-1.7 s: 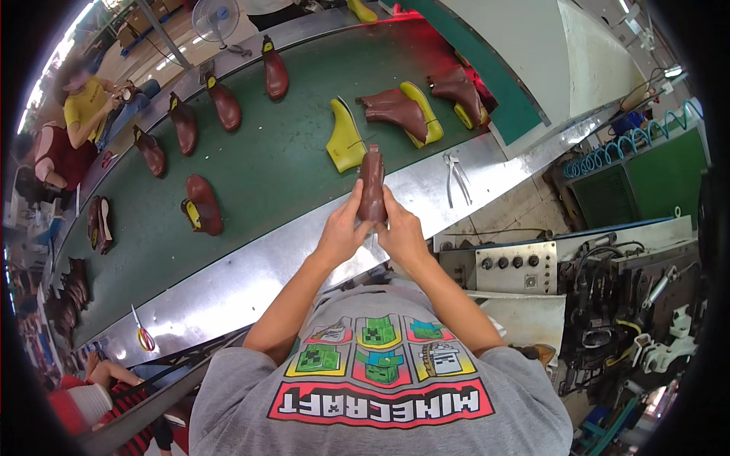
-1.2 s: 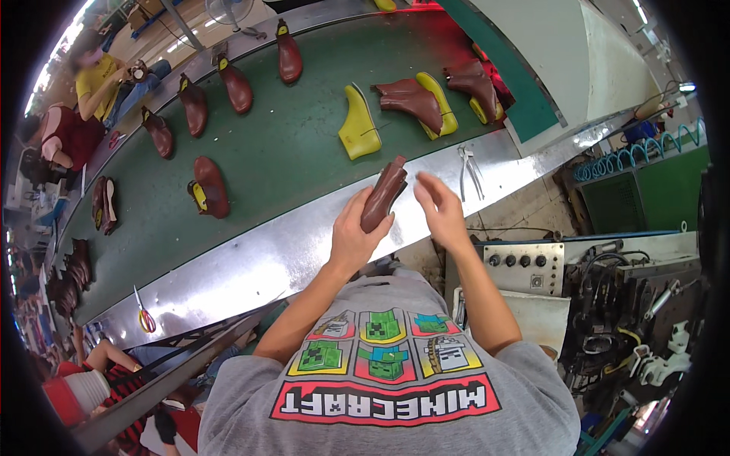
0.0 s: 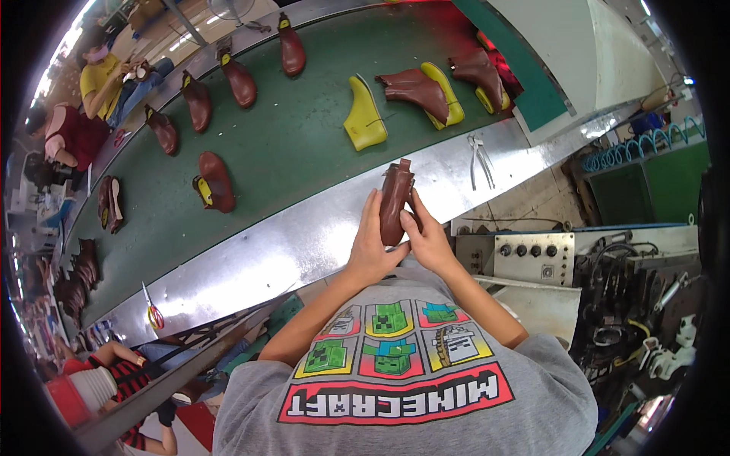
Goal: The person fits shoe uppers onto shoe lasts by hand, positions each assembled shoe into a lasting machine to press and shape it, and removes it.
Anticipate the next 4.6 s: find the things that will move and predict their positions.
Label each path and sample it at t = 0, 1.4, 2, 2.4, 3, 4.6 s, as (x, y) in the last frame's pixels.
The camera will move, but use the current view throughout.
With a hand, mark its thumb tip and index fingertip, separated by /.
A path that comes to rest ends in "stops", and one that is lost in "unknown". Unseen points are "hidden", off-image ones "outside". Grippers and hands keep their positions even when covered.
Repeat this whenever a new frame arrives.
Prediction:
brown leather boot on a yellow last: (395, 203) (377, 213) (354, 207) (289, 154) (272, 148) (272, 148)
yellow shoe last: (364, 117) (364, 117) (364, 117) (364, 117) (350, 113) (370, 222)
left hand: (413, 241)/(382, 192) (393, 219)/(372, 200) (374, 211)/(363, 201) (299, 157)/(281, 149) (372, 253)/(349, 233) (330, 166)/(343, 164)
right hand: (408, 215)/(414, 194) (398, 205)/(395, 197) (378, 189)/(373, 189) (421, 207)/(424, 202) (353, 145)/(385, 113) (415, 255)/(427, 236)

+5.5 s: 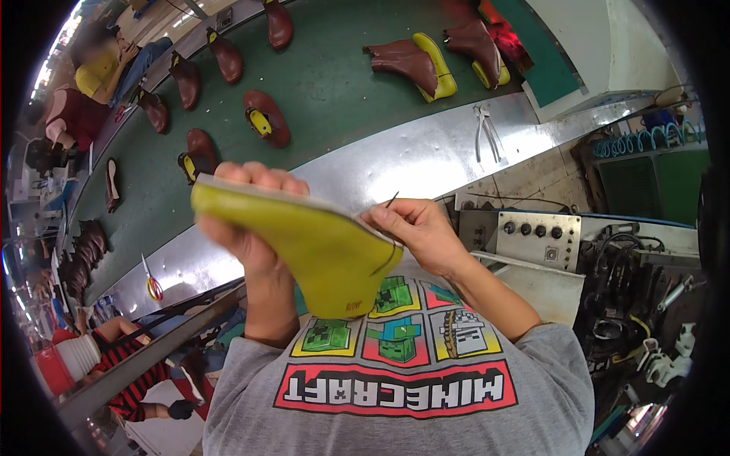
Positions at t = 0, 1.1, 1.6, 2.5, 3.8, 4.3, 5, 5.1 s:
yellow shoe last: (314, 245) (406, 177) (369, 169) (369, 169) (424, 226) (422, 218) (376, 183) (364, 174)
brown leather boot upper: (406, 63) (406, 63) (409, 73) (410, 218) (398, 189) (398, 185) (383, 193) (375, 188)
left hand: (199, 233)/(239, 176) (400, 149)/(382, 146) (417, 95)/(384, 49) (370, 171)/(376, 178) (398, 149)/(391, 152) (404, 147)/(385, 149) (363, 144)/(375, 155) (361, 142)/(373, 155)
right hand: (382, 216)/(367, 225) (437, 116)/(445, 115) (437, 53)/(435, 40) (477, 229)/(450, 223) (427, 215)/(420, 209) (432, 214)/(426, 212) (446, 213)/(425, 208) (451, 230)/(433, 228)

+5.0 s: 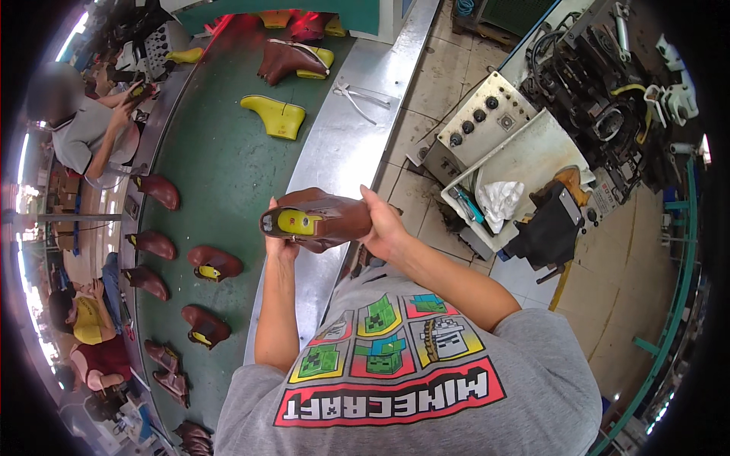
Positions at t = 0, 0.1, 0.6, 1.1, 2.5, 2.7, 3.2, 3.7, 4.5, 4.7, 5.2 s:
yellow shoe last: (299, 222) (295, 222) (330, 240) (494, 369) (690, 241) (679, 217) (657, 215) (639, 214) (641, 161) (642, 158) (626, 165)
brown leather boot upper: (325, 219) (322, 219) (339, 214) (459, 238) (605, 256) (597, 243) (586, 217) (604, 173) (610, 137) (610, 137) (604, 136)
left hand: (276, 203)/(295, 200) (274, 202)/(292, 201) (296, 179)/(315, 182) (511, 186)/(486, 178) (638, 247)/(643, 217) (635, 228)/(637, 203) (631, 192)/(621, 184) (633, 139)/(615, 144) (622, 118)/(610, 129) (622, 116)/(609, 128) (612, 122)/(604, 135)
right hand: (370, 189)/(354, 201) (383, 197)/(373, 208) (375, 274)/(376, 217) (517, 246)/(514, 221) (639, 266)/(640, 239) (620, 241)/(616, 228) (605, 222)/(597, 212) (633, 184)/(621, 173) (633, 149)/(620, 139) (634, 149)/(618, 140) (627, 155)/(609, 148)

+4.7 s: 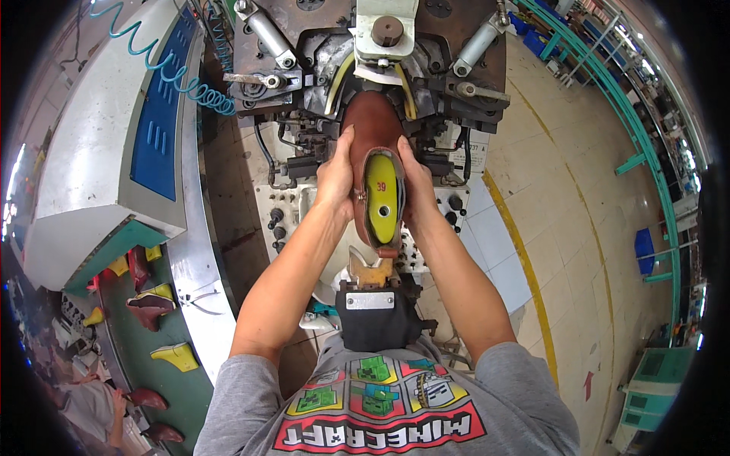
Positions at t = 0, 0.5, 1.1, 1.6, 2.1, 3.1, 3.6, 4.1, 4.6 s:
yellow shoe last: (382, 198) (376, 211) (372, 222) (372, 227) (373, 230) (372, 214) (372, 213) (369, 214) (373, 208)
brown leather boot upper: (374, 154) (373, 157) (372, 164) (372, 167) (372, 170) (372, 160) (371, 170) (370, 168) (371, 162)
left hand: (353, 129)/(365, 147) (352, 148)/(368, 158) (347, 163)/(365, 160) (354, 146)/(365, 154) (355, 146)/(367, 156) (350, 173)/(363, 182) (325, 322)/(331, 325) (324, 358)/(318, 361) (320, 374)/(310, 375)
right hand: (406, 140)/(385, 147) (411, 150)/(391, 157) (409, 163)/(394, 167) (406, 153)/(389, 160) (405, 153)/(389, 159) (408, 160)/(393, 166) (398, 193)/(379, 190) stops

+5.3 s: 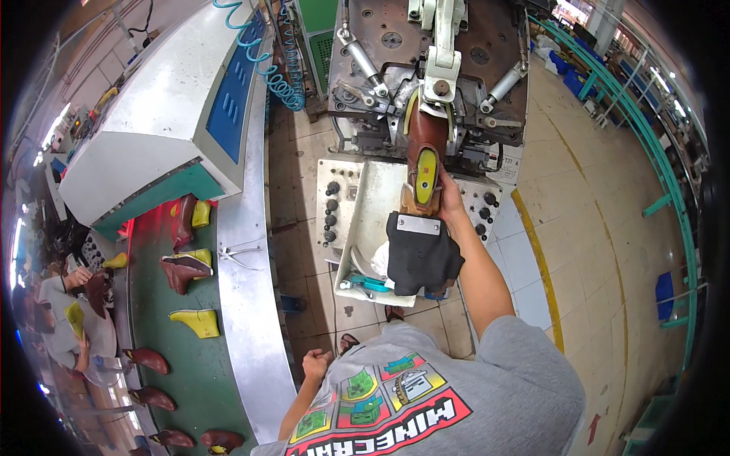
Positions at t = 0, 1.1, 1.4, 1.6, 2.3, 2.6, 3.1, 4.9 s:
yellow shoe last: (425, 176) (424, 180) (424, 183) (423, 185) (398, 179) (274, 274) hidden (226, 403)
brown leather boot upper: (427, 139) (425, 143) (426, 147) (425, 148) (409, 180) (293, 306) (208, 369) (236, 404)
left hand: (338, 354)/(327, 354) (348, 347)/(337, 346) (352, 350)/(339, 350) (352, 351)/(339, 352) (343, 330)/(326, 311) (305, 335)/(260, 306) (233, 375)/(196, 365) (225, 398)/(230, 397)
right hand: (445, 165)/(428, 165) (445, 164)/(428, 162) (445, 166)/(430, 161) (446, 165)/(433, 162) (433, 188)/(413, 189) (317, 291)/(300, 301) (241, 382)/(217, 353) (218, 391)/(227, 389)

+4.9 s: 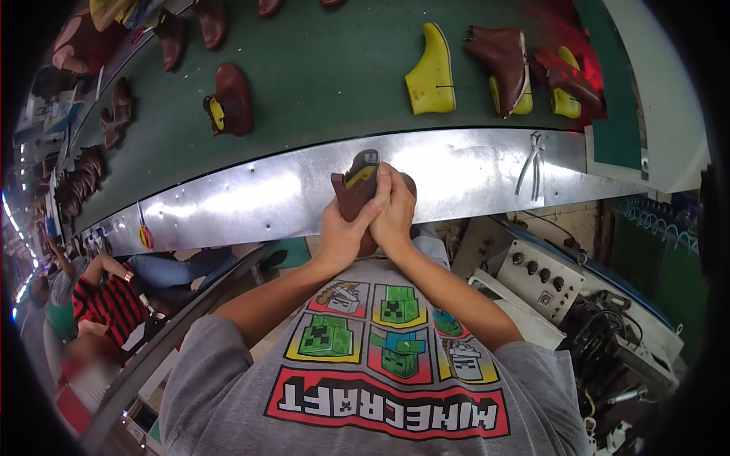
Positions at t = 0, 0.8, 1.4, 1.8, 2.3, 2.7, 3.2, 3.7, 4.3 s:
brown leather boot upper: (365, 203) (425, 209) (422, 215) (427, 216) (427, 218) (427, 215) (430, 209) (431, 204) (408, 201)
left hand: (380, 199)/(373, 183) (435, 247)/(422, 190) (438, 254)/(416, 198) (438, 257)/(421, 200) (436, 257)/(422, 202) (436, 255)/(422, 200) (443, 255)/(425, 193) (396, 204)/(416, 178) (388, 200)/(396, 175)
right hand: (386, 172)/(381, 167) (444, 184)/(442, 182) (446, 224)/(458, 199) (432, 245)/(445, 223) (434, 243)/(437, 217) (437, 237)/(435, 220) (449, 245)/(447, 232) (414, 274)/(454, 227) (403, 268)/(430, 228)

